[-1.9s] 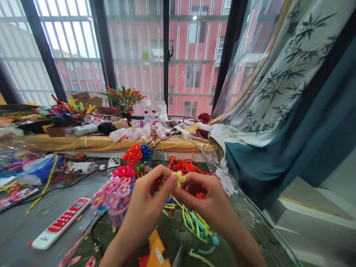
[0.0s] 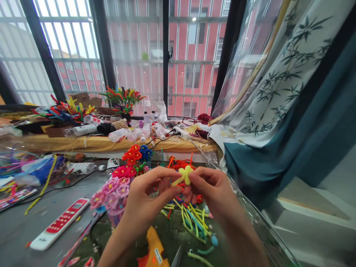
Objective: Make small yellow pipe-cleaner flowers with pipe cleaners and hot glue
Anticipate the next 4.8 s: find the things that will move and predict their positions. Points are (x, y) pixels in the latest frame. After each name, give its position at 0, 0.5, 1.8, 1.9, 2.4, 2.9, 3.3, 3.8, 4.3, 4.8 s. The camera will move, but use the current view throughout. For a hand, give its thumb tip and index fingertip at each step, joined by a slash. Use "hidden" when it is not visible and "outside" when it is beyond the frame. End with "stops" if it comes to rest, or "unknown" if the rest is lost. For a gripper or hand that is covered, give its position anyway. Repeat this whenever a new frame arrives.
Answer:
small yellow pipe-cleaner flower: (185, 175) (181, 176) (183, 175) (182, 176) (183, 176) (184, 177) (180, 178) (179, 180) stops
left hand: (181, 187)/(179, 179) (176, 178)/(175, 183) (183, 179)/(179, 183) (181, 178)/(179, 183) (180, 186)/(181, 194) (179, 184)/(179, 176) (182, 192)/(182, 188) (185, 192)/(182, 193) (182, 187)/(184, 190) (180, 184)/(177, 189)
right hand: (187, 174)/(187, 187) (178, 183)/(181, 190) (179, 178)/(182, 177) (179, 179)/(182, 181) (176, 190)/(183, 194) (186, 176)/(185, 176) (181, 177)/(181, 181) (180, 179)/(179, 180) (180, 178)/(180, 180) (177, 181)/(178, 181)

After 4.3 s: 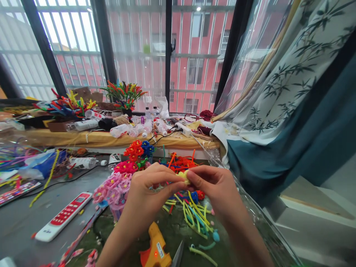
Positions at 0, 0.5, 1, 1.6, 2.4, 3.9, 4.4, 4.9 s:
small yellow pipe-cleaner flower: (184, 177) (184, 177) (184, 175) (185, 174) (186, 172) (188, 174) (191, 176) (187, 176)
left hand: (187, 184)/(188, 187) (184, 180)/(181, 185) (179, 178)/(180, 185) (178, 178)/(180, 181) (179, 179)/(184, 178) (179, 178)/(186, 181) (186, 178)/(187, 181) (192, 179)/(188, 186)
right hand: (184, 174)/(184, 176) (182, 178)/(182, 177) (180, 186)/(183, 180) (181, 182)/(186, 173) (185, 176)/(187, 175) (188, 183)/(189, 174) (188, 184)/(192, 176) (187, 184)/(186, 179)

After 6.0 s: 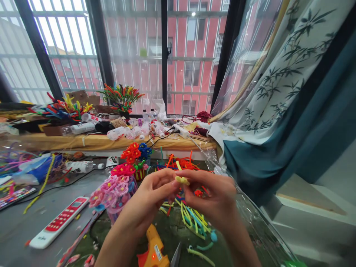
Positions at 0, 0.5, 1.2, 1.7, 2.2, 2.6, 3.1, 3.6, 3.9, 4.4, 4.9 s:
small yellow pipe-cleaner flower: (182, 179) (181, 182) (186, 180) (184, 174) (183, 180) (188, 180) (189, 181) (187, 184) (188, 182) (183, 172) (182, 175)
left hand: (185, 184)/(185, 185) (184, 189)/(184, 189) (178, 198)/(190, 194) (183, 176)/(181, 189) (186, 182)/(183, 186) (180, 192)/(189, 198) (191, 185)/(184, 198) (189, 183)/(183, 195) (186, 184)/(184, 192) (180, 175)/(180, 189) (177, 183)/(182, 178)
right hand: (186, 186)/(175, 176) (186, 189)/(175, 183) (186, 189)/(185, 176) (186, 182)/(182, 171) (186, 189)/(180, 180) (189, 190)/(188, 177) (188, 190)/(186, 171) (185, 190)/(183, 173) (189, 181)/(187, 165) (178, 181)/(178, 184) (179, 180)/(175, 187)

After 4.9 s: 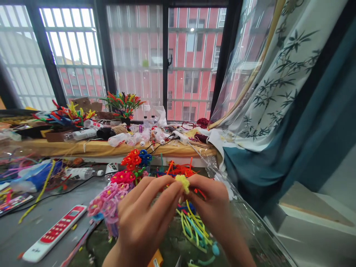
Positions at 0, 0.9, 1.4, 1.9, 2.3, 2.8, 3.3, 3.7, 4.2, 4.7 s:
small yellow pipe-cleaner flower: (182, 182) (178, 184) (179, 185) (178, 182) (178, 181) (181, 182) (183, 188) stops
left hand: (178, 191)/(183, 186) (172, 191)/(175, 191) (172, 191)/(177, 198) (173, 188)/(174, 194) (171, 188)/(176, 192) (172, 189)/(177, 197) (174, 191)/(176, 197) (175, 192)/(178, 199) (176, 193)/(179, 201) (175, 194)/(179, 203)
right hand: (180, 188)/(176, 195) (177, 191)/(180, 206) (177, 193)/(181, 206) (178, 190)/(177, 200) (179, 187)/(179, 199) (181, 187)/(178, 198) (182, 194)/(179, 205) (181, 196)/(181, 207) (181, 199)/(180, 210) (181, 204)/(182, 211)

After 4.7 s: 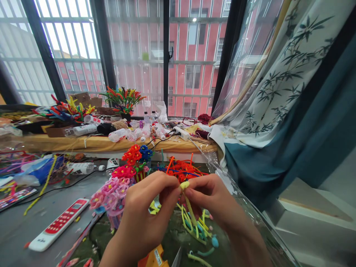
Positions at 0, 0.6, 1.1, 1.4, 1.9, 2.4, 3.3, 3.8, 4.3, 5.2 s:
small yellow pipe-cleaner flower: (185, 185) (185, 184) (183, 183) (183, 183) (184, 184) (184, 184) (184, 183) (184, 182) (184, 182) (179, 176)
left hand: (176, 189)/(180, 197) (177, 190)/(183, 197) (176, 189)/(182, 197) (175, 188)/(179, 196) (176, 188)/(180, 196) (176, 189)/(180, 197) (176, 188)/(180, 196) (177, 189)/(182, 196) (176, 190)/(183, 197) (175, 180)/(176, 186)
right hand: (181, 198)/(182, 205) (178, 200)/(184, 207) (180, 197)/(182, 206) (179, 197)/(182, 207) (181, 198)/(180, 205) (180, 198)/(181, 206) (179, 198)/(182, 206) (179, 196)/(182, 204) (177, 194)/(184, 205) (176, 186)/(178, 192)

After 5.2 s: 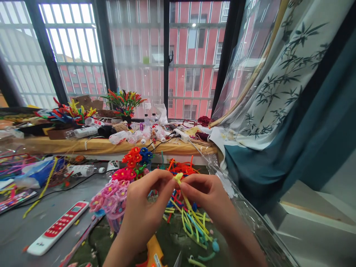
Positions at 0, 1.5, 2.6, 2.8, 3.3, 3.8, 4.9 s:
small yellow pipe-cleaner flower: (179, 178) (176, 178) (178, 185) (177, 183) (180, 177) (180, 174) (182, 175)
left hand: (174, 182)/(175, 188) (175, 184)/(176, 191) (182, 187)/(177, 194) (178, 183)/(175, 192) (176, 186)/(180, 185) (173, 184)/(177, 183) (175, 183)/(180, 184)
right hand: (176, 189)/(178, 195) (182, 182)/(176, 186) (188, 185)/(176, 193) (181, 184)/(176, 193) (178, 183)/(180, 187) (179, 182)/(179, 183) (179, 185)/(177, 186)

